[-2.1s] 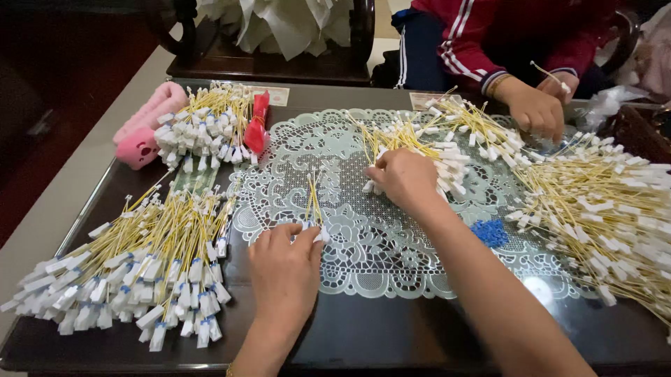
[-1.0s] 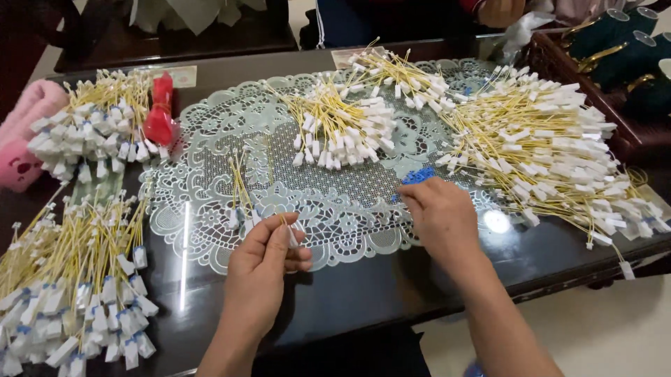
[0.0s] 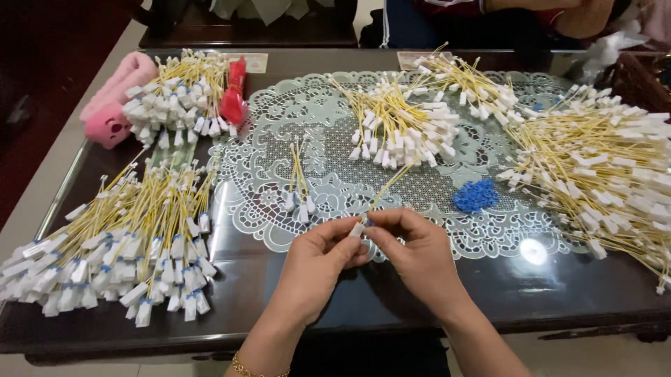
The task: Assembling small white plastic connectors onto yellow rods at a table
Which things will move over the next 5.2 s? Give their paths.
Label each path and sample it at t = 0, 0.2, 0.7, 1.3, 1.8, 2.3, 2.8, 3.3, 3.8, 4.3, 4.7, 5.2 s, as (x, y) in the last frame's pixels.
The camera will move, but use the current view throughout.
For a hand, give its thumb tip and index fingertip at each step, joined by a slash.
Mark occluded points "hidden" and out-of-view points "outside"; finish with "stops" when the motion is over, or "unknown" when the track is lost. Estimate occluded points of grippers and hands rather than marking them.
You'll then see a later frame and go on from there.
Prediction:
yellow wire with white connector: (382, 195) (386, 194) (392, 197) (384, 203) (383, 204) (293, 174) stops
yellow wire with white connector: hidden hidden hidden hidden hidden hidden hidden (358, 89) (408, 180) (366, 186) (380, 190) (380, 189)
small blue plastic clip: (367, 222) (363, 225) (366, 225) (360, 229) (351, 230) hidden hidden hidden hidden hidden hidden hidden
left hand: (358, 239)/(363, 223) (357, 238)/(366, 227) (356, 242)/(366, 224) (351, 240)/(361, 224) (349, 238)/(357, 224) (296, 208)/(288, 188) (299, 205)/(293, 187) (329, 192)/(329, 171) (392, 214)/(397, 212) (347, 221)/(353, 218) (350, 224)/(357, 223) (353, 221)/(359, 218)
right hand: (369, 231)/(369, 219) (366, 235)/(367, 228) (369, 233)/(371, 227) (369, 239)/(360, 231) (359, 240)/(356, 237) (401, 115)/(396, 103) (340, 140)/(348, 132) (392, 94)/(380, 95) (396, 227)/(396, 217) (477, 199)/(459, 190) (452, 194)/(444, 185) (422, 204)/(416, 206)

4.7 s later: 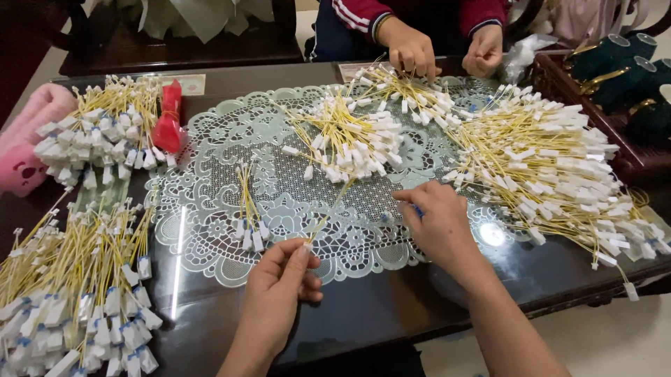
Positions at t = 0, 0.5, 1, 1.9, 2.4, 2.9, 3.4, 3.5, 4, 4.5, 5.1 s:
yellow wire with white connector: (331, 212) (332, 210) (338, 211) (345, 210) (358, 230) (357, 233) (352, 236) (352, 235) (350, 222) (340, 238) (240, 205)
small blue plastic clip: hidden hidden (338, 245) (348, 244) (341, 248) (335, 253) (327, 258) (326, 257) (320, 249) (311, 252) hidden
left hand: (305, 251)/(312, 248) (307, 248)/(314, 243) (315, 254)/(320, 243) (315, 253)/(321, 247) (316, 255)/(323, 259) (314, 251)/(321, 260) (318, 257)/(327, 264) (317, 256)/(325, 263) (310, 252)/(320, 250) (306, 253)/(319, 247) (233, 230)/(226, 218)
right hand: (403, 205)/(395, 197) (375, 221)/(370, 222) (339, 249)/(338, 235) (345, 252)/(347, 232) (323, 263)/(325, 260) (324, 268)/(326, 262) (332, 264)/(325, 242) (331, 263)/(326, 241) (318, 259)/(321, 251) (317, 261)/(314, 256) (314, 153)/(321, 157)

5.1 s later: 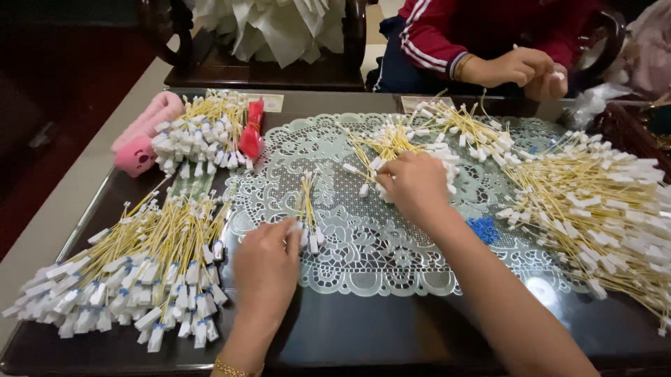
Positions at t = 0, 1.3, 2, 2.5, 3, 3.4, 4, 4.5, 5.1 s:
yellow wire with white connector: hidden (382, 232) (390, 247) (392, 246) (403, 238) (395, 237) (402, 240) (402, 244) (398, 246)
left hand: (298, 230)/(293, 219) (362, 267)/(365, 255) (357, 267)/(368, 254) (362, 269)/(367, 254) (369, 274)/(377, 265) (373, 277)/(383, 266) (377, 279)/(383, 268) (372, 276)/(378, 265) (367, 274)/(375, 261)
right hand: (375, 173)/(381, 177) (477, 250)/(459, 235) (450, 250)/(448, 243) (437, 253)/(438, 253) (382, 273)/(383, 264) (385, 270)/(385, 265) (387, 272)/(386, 265) (383, 274)/(377, 268) (382, 280)/(373, 270)

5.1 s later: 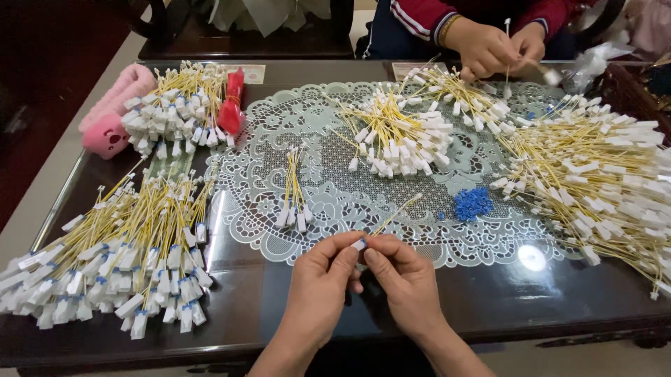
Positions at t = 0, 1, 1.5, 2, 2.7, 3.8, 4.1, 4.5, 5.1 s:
yellow wire with white connector: (389, 220) (284, 185) stops
yellow wire with white connector: hidden (356, 149) (374, 144) (384, 194) (392, 229) (317, 225) (310, 198) hidden hidden
small blue plastic clip: hidden hidden hidden (380, 223) (377, 263) hidden hidden hidden hidden
left hand: (356, 249)/(365, 236) (364, 166)/(353, 167) (376, 163)/(373, 150) (374, 229)/(381, 224) (373, 285)/(382, 254) (313, 271)/(310, 241) (302, 226)/(297, 226) (365, 181)/(352, 176) (364, 139)/(359, 140)
right hand: (371, 255)/(363, 246) (440, 215)/(443, 212) (450, 211)/(449, 204) (386, 234)/(389, 227) (387, 274)/(376, 262) (458, 304)/(450, 288) (456, 297)/(444, 285) (455, 294)/(446, 280) (425, 277)/(416, 261)

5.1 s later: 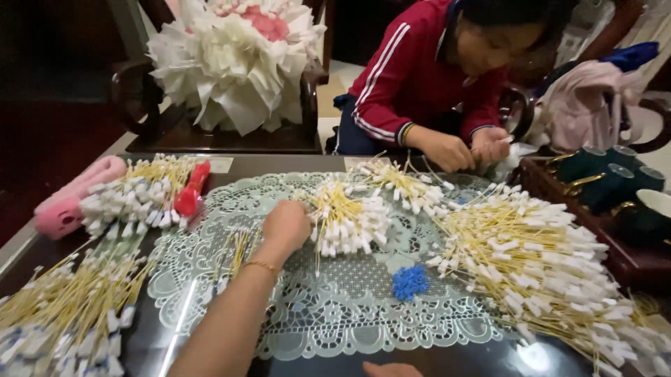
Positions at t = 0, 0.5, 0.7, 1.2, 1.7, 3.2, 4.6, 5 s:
yellow wire with white connector: hidden (259, 270) (256, 304) (285, 340) (328, 339) (329, 323) stops
left hand: (308, 223)/(305, 224) (284, 272)/(278, 265) (266, 322)/(267, 299) (255, 374)/(255, 344) (267, 365)/(278, 349) (287, 371)/(288, 351) (287, 366)/(285, 350) (284, 367)/(287, 346)
right hand: (377, 372)/(369, 353) (413, 359)/(414, 347) (432, 317)/(425, 303) (420, 302)/(412, 293) (424, 327)/(418, 314) (312, 354)/(306, 346) (302, 353)/(300, 346) (300, 362)/(291, 351)

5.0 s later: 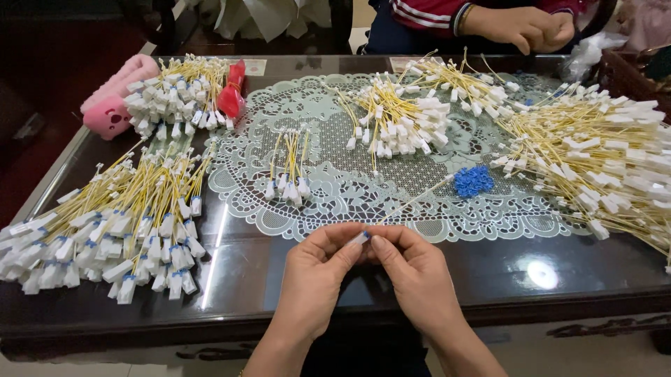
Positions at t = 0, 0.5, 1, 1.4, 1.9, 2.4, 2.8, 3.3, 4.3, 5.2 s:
yellow wire with white connector: (405, 207) (400, 214) (407, 201) (306, 153) hidden hidden hidden hidden hidden hidden
yellow wire with white connector: hidden hidden hidden hidden hidden (385, 49) (394, 217) (369, 207) (379, 201) (385, 203)
small blue plastic clip: hidden hidden hidden hidden hidden hidden hidden hidden (434, 211) (366, 216)
left hand: (361, 245)/(361, 227) (362, 247)/(364, 233) (358, 234)/(357, 216) (302, 174)/(305, 165) (323, 218)/(322, 200) (323, 194)/(306, 157) (368, 230)/(369, 215) (338, 226)/(340, 220) (352, 223)/(349, 208) (351, 224)/(358, 217)
right hand: (376, 240)/(365, 233) (375, 240)/(366, 236) (380, 237)/(366, 227) (426, 151)/(417, 141) (353, 134)/(337, 130) (402, 42)/(392, 33) (386, 224)/(394, 204) (492, 204)/(471, 192) (443, 215)/(436, 215) (372, 225)/(370, 214)

